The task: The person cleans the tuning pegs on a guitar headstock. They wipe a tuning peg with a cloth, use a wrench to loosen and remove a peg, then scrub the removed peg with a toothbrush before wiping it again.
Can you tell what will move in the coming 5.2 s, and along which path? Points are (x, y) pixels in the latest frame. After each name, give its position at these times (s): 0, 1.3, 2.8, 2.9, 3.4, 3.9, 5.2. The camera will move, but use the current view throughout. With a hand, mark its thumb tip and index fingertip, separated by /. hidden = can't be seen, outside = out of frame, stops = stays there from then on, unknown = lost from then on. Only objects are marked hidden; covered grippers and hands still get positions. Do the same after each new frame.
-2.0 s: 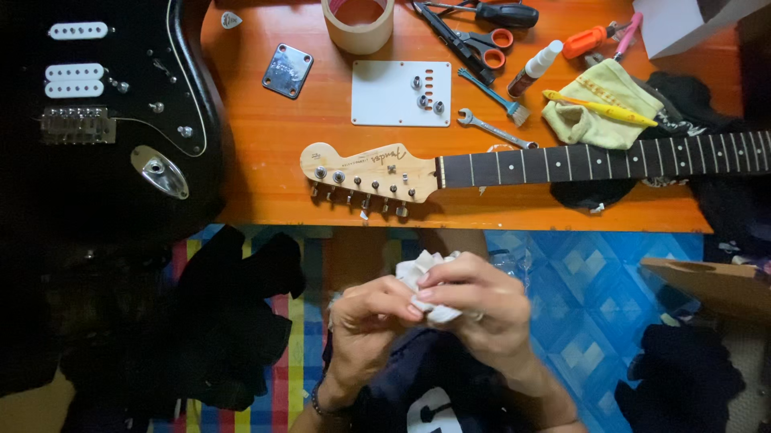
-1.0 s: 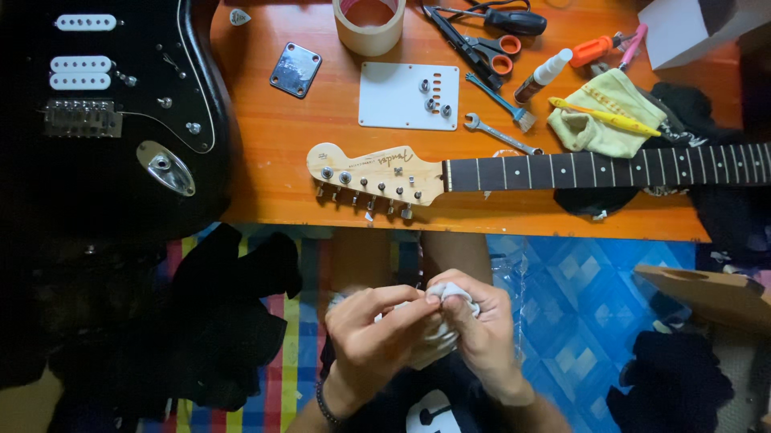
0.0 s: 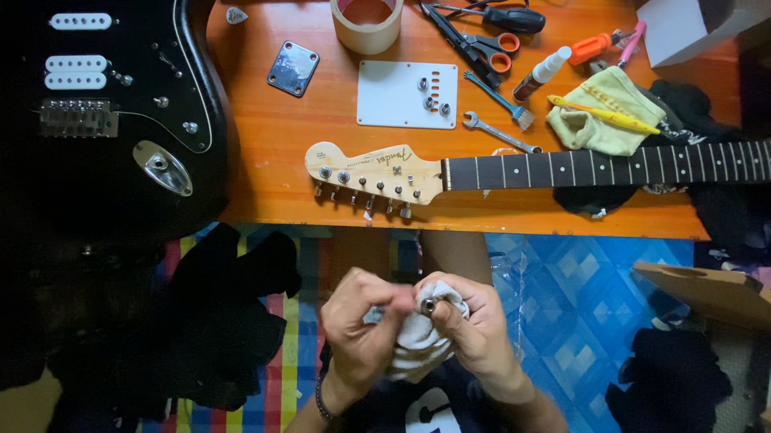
white cloth: (424, 331) (432, 300) (425, 299) (425, 299) (422, 296) (423, 294) (436, 308)
left hand: (408, 301)/(409, 303) (424, 318)/(427, 293) (429, 314)/(439, 301) (428, 314)/(435, 299) (434, 322)/(444, 308) (442, 317)/(440, 302) (424, 320)/(424, 296)
right hand: (436, 307)/(418, 303) (427, 315)/(432, 302) (468, 336)/(440, 303) (474, 333)/(437, 302) (457, 325)/(442, 310) (459, 300)/(438, 299) (443, 312)/(424, 303)

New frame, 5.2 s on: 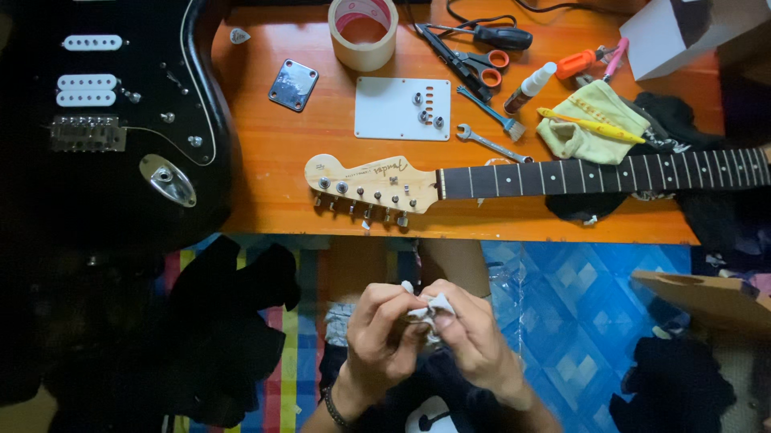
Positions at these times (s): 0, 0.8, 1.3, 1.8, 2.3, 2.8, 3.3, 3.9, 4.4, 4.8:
white cloth: (431, 312) (433, 315) (436, 319) (436, 318) (434, 318) (436, 311) (446, 309) (440, 303) (422, 277) (433, 282)
small chrome tuning peg bushing: hidden (432, 310) (430, 311) (430, 314) (429, 312) (432, 317) (405, 297) (375, 275) (368, 241) (363, 217)
left hand: (419, 323)/(419, 300) (425, 334)/(423, 312) (407, 329)/(425, 318) (424, 322)/(423, 309) (424, 318)/(423, 311) (436, 330)/(428, 319) (447, 321)/(442, 307) (379, 283)/(373, 278) (349, 197)/(349, 192) (354, 187)/(357, 183)
right hand: (438, 315)/(420, 308) (441, 314)/(427, 319) (436, 315)/(429, 320) (435, 316)/(424, 315) (434, 314)/(428, 316) (440, 310)/(433, 327) (451, 291)/(445, 321) (452, 280)/(439, 283) (403, 254)/(396, 247) (418, 256)/(411, 254)

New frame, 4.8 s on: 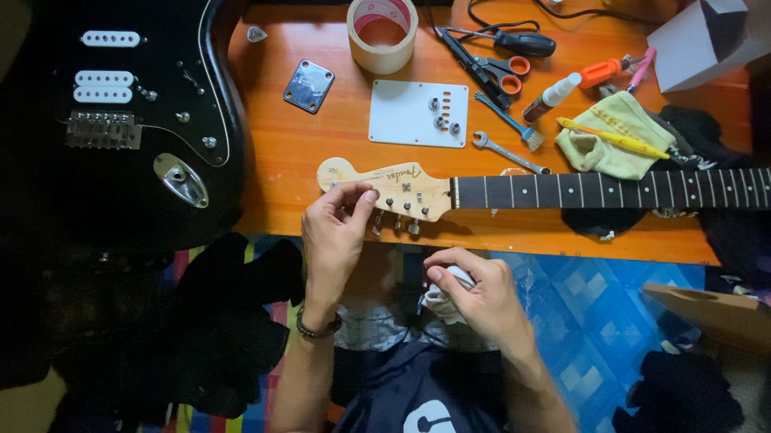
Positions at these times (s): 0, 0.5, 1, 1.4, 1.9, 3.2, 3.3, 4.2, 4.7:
white cloth: (447, 295) (444, 299) (393, 312) (372, 311) (380, 318) stops
small chrome tuning peg bushing: (378, 225) (373, 196) (373, 196) (373, 198) hidden hidden hidden hidden hidden
left hand: (371, 193)/(373, 190) (367, 193)/(363, 188) (384, 286)/(392, 264) (380, 285)/(386, 285) (397, 277)/(378, 298) stops
right hand: (433, 268)/(425, 265) (430, 274)/(423, 272) (392, 286)/(370, 263) (382, 201)/(378, 193) (377, 204)/(379, 196) (374, 202)/(383, 198) stops

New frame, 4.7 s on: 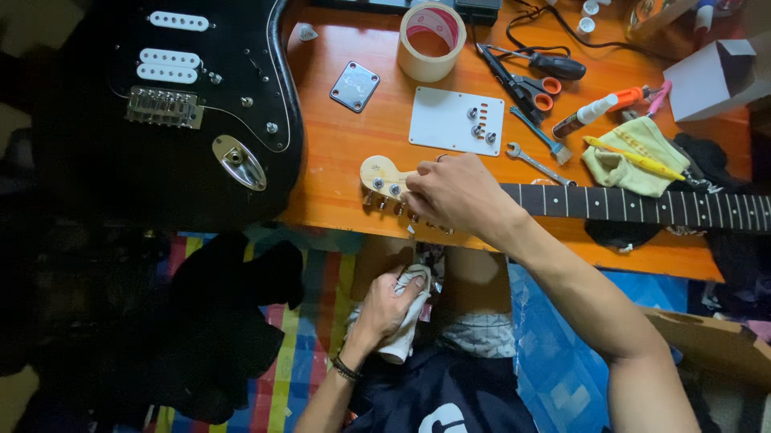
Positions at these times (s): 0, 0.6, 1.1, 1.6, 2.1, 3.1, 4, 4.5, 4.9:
right hand: (412, 193)/(427, 197) (417, 200)/(421, 192) (412, 196)/(426, 195) (412, 194)/(425, 195) (415, 199)/(420, 191) (428, 203)/(418, 186) (426, 207)/(421, 185) (408, 199)/(427, 203) (423, 200)/(420, 183)

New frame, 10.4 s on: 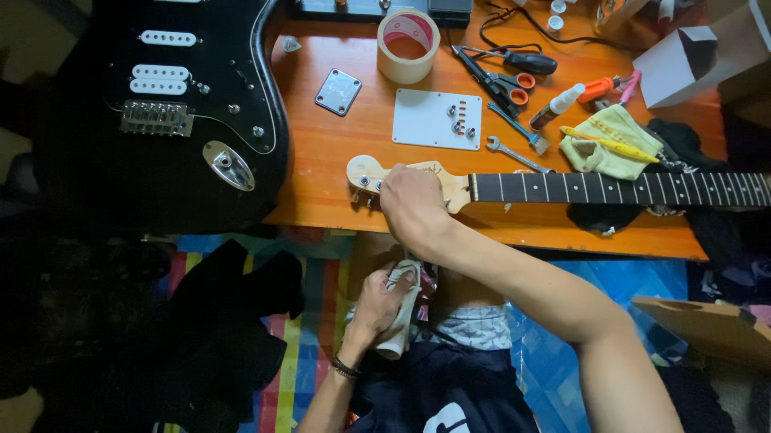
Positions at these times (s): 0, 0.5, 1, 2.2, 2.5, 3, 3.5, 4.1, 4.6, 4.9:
white cloth: (399, 310) (398, 310) (398, 308) (367, 82) (360, 107) (351, 121) stops
silver wrench: (518, 158) (518, 158) (518, 158) (518, 158) (518, 158) (518, 158) (501, 148) (461, 143) (424, 156) (415, 153)
left hand: (414, 271)/(407, 280) (412, 274)/(408, 281) (412, 274)/(400, 291) (395, 62)/(377, 85) (397, 101)/(382, 77) (385, 136)/(387, 131) (377, 172)/(382, 164) (379, 181)/(382, 175) stops
right hand: (397, 202)/(407, 195) (398, 196)/(404, 190) (412, 163)/(421, 170) (664, 119)/(664, 126) (583, 148)/(573, 146) (518, 155)/(527, 156) (519, 155)/(530, 154) (486, 149)/(478, 145) (428, 151)/(425, 161) (414, 155)/(411, 162)

